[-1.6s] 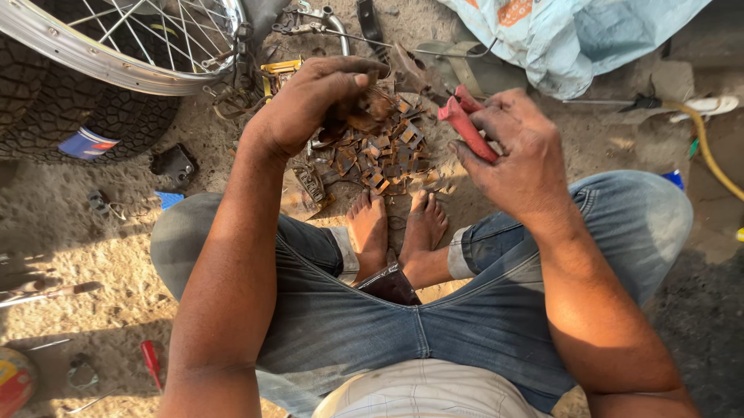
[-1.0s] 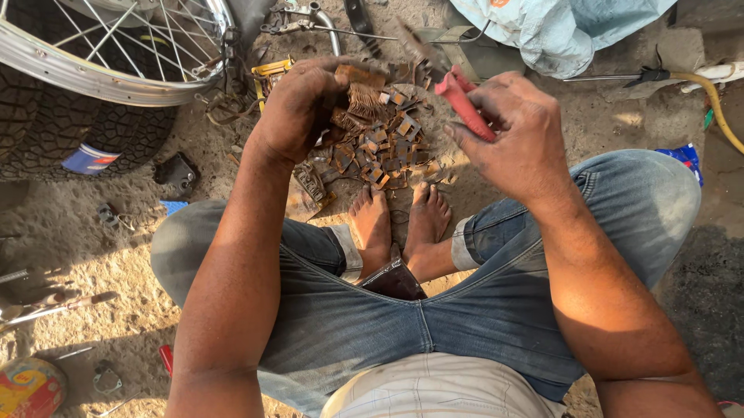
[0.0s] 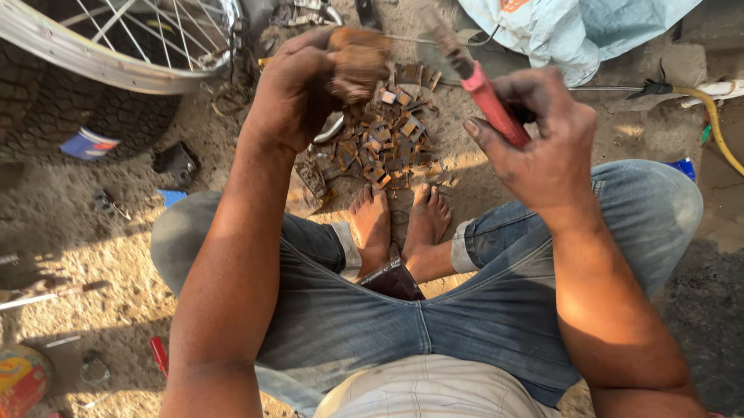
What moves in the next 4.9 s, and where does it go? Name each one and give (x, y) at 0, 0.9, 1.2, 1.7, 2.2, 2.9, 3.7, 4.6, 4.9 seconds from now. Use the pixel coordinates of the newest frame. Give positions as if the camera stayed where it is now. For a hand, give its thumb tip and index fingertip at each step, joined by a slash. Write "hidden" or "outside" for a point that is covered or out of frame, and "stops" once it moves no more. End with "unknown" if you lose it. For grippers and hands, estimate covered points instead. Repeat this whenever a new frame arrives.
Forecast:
red-handled pliers: (474, 81) (520, 41) (478, 57) (437, 108) (414, 100) (438, 105) (419, 115) (410, 114) (402, 116)
rusty copper-wire transformer coil: (358, 65) (404, 74) (405, 117) (401, 113) (394, 128) (330, 58) (342, 57) (324, 47) (321, 54)
left hand: (330, 61)/(361, 33) (382, 62)/(423, 4) (385, 94)/(431, 72) (391, 77)/(419, 108) (397, 89)/(439, 87) (308, 37)/(347, 14) (359, 61)/(356, 27) (330, 28)/(328, 11) (322, 16)/(323, 19)
right hand: (469, 115)/(504, 93) (467, 99)/(475, 67) (438, 108)/(443, 87) (422, 115)/(438, 107) (407, 123)/(419, 100) (433, 146)/(438, 114) (428, 155)/(429, 126) (417, 142)/(422, 127) (414, 152)/(422, 144)

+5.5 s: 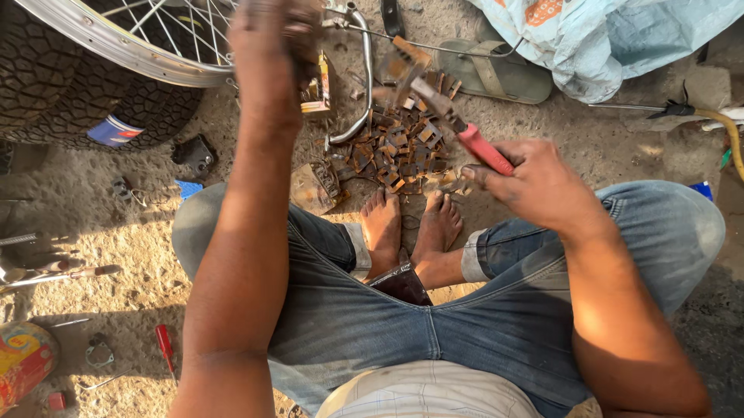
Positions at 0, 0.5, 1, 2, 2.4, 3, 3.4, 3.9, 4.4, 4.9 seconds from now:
red-handled pliers: (465, 132) (463, 131) (462, 138) (491, 118) (485, 121) (503, 116) (482, 123) (449, 145) (427, 150) (418, 156)
rusty copper-wire transformer coil: (298, 41) (370, 62) (406, 72) (420, 70) (415, 70) (422, 84) (403, 130) (361, 55) (379, 68) (383, 64)
left hand: outside (350, 27)/(372, 25) (398, 53)/(409, 42) (438, 100)/(429, 41) (435, 92)/(424, 44) (431, 109)/(430, 63) (425, 126)/(436, 111) (329, 27)/(380, 16) (353, 35)/(382, 31) (338, 38)/(377, 37)
right hand: (475, 177)/(486, 176) (472, 176)/(470, 143) (463, 175)/(466, 150) (482, 157)/(497, 139) (483, 160)/(494, 145) (492, 150)/(502, 114) (478, 150)/(505, 130) (448, 188)/(456, 187) (427, 189)/(437, 192) (418, 193)/(425, 193)

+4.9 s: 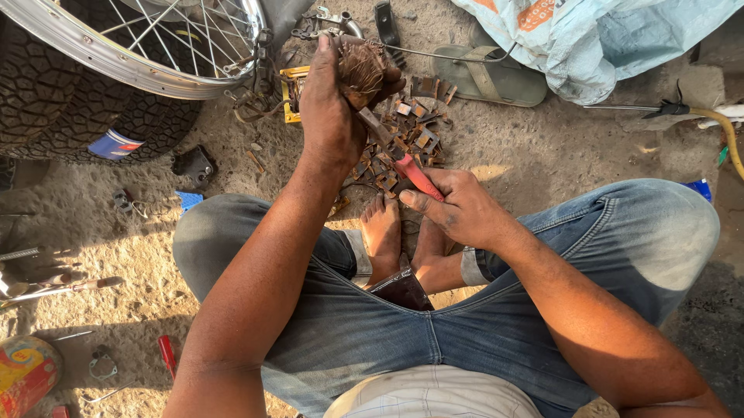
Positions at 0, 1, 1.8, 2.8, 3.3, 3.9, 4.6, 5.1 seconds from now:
red-handled pliers: (402, 160) (392, 175) (422, 159) (413, 162) (394, 152) (438, 129) (446, 120) (457, 106)
rusty copper-wire transformer coil: (363, 70) (364, 82) (345, 86) (339, 94) (326, 92) (353, 84) (375, 78) (347, 74)
left hand: (316, 44)/(356, 43) (323, 33)/(371, 45) (299, 38)/(360, 39) (324, 55)/(365, 48) (306, 48)/(338, 52) (330, 39)/(380, 74) (359, 40)/(393, 74) (313, 47)/(349, 55)
right hand: (404, 198)/(411, 197) (401, 209)/(400, 213) (425, 201)/(432, 187) (411, 213)/(399, 204) (389, 196)/(368, 185) (430, 179)/(419, 161) (421, 169)/(417, 142) (433, 153)/(420, 127)

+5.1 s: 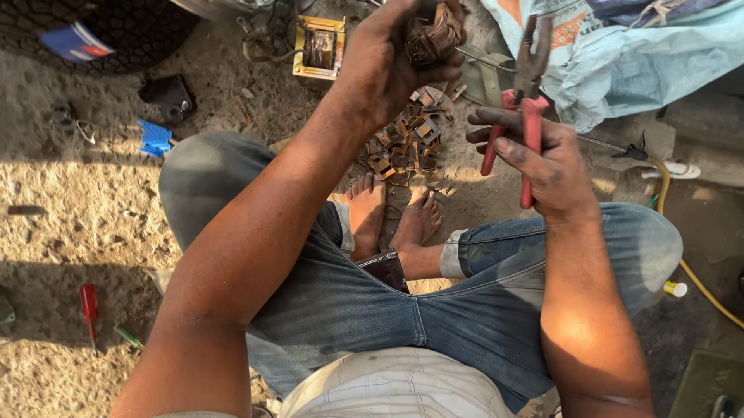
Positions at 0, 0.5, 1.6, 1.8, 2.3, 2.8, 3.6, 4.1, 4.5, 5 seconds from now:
red-handled pliers: (523, 104) (512, 111) (435, 143) (435, 143) (435, 143) (435, 143) (435, 143) (452, 159) (454, 163) (533, 120)
rusty copper-wire transformer coil: (435, 35) (424, 24) (536, 52) (561, 64) (591, 85) (562, 86) (525, 87) (558, 85) (548, 69) (522, 73)
left hand: outside/(443, 15) outside/(437, 1) (519, 26)/(535, 69) (494, 16)/(526, 70) (479, 57)/(471, 73) (480, 60)/(471, 60) (541, 59)/(553, 57) (580, 64)/(579, 49) (581, 13)/(573, 28) (539, 4)/(554, 51)
right hand: (496, 144)/(485, 115) (489, 148)/(480, 123) (512, 78)/(564, 44) (542, 84)/(587, 49) (603, 87)/(611, 62) (601, 101)/(601, 91) (495, 139)/(557, 103) (459, 169)/(473, 158) (465, 159)/(477, 150) (520, 144)/(550, 129)

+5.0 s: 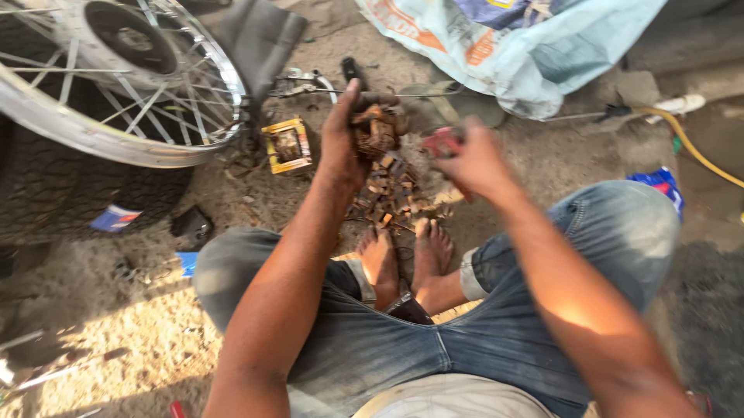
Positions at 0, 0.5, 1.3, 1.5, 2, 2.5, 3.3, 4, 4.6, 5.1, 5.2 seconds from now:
red-handled pliers: (435, 139) (443, 117) (437, 137) (445, 134) (424, 143) (414, 140) (417, 165) (407, 178) (409, 170) (426, 142) (458, 128)
rusty copper-wire transformer coil: (375, 130) (381, 118) (373, 124) (368, 122) (364, 126) (352, 125) (341, 111) (338, 127) (353, 130) (367, 123) (361, 114)
left hand: (350, 83)/(391, 101) (366, 80)/(390, 98) (347, 79)/(377, 98) (339, 80)/(375, 96) (334, 85)/(371, 96) (315, 78)/(346, 93) (315, 63)/(375, 78) (326, 86)/(357, 96) (331, 87)/(357, 92) (348, 80)/(372, 86) (342, 82)/(368, 86)
right hand: (432, 165)/(452, 139) (440, 171)/(449, 152) (456, 177)/(448, 124) (457, 167)/(462, 115) (446, 173)/(438, 121) (433, 174)/(428, 123) (422, 206)/(412, 187) (404, 229)/(398, 227) (412, 211)/(401, 193) (439, 163)/(444, 156) (443, 159)/(450, 145)

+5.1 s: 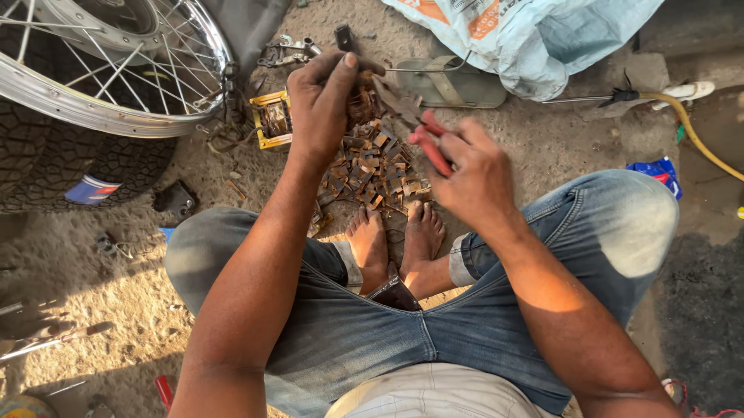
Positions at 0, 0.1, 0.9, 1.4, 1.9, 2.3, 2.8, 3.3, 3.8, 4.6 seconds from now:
red-handled pliers: (421, 128) (455, 117) (456, 119) (405, 160) (386, 159) (397, 168) (400, 158) (387, 153) (396, 156) (389, 158)
rusty copper-wire transformer coil: (363, 100) (357, 89) (347, 93) (328, 83) (328, 77) (300, 54) (320, 77) (332, 81) (331, 82) (333, 93)
left hand: (347, 51)/(372, 62) (341, 51)/(368, 61) (328, 56)/(354, 65) (287, 42)/(332, 41) (280, 45)/(326, 43) (252, 40)/(301, 24) (271, 50)/(323, 37) (280, 49)/(332, 45) (287, 46)/(336, 44) (317, 63)/(336, 63)
right hand: (431, 151)/(437, 143) (437, 146)/(445, 132) (434, 143)/(453, 157) (404, 197)/(417, 193) (386, 196)/(402, 190) (400, 205)/(406, 196) (403, 197)/(401, 185) (386, 193)/(400, 184) (396, 191)/(393, 185) (385, 201)/(364, 191)

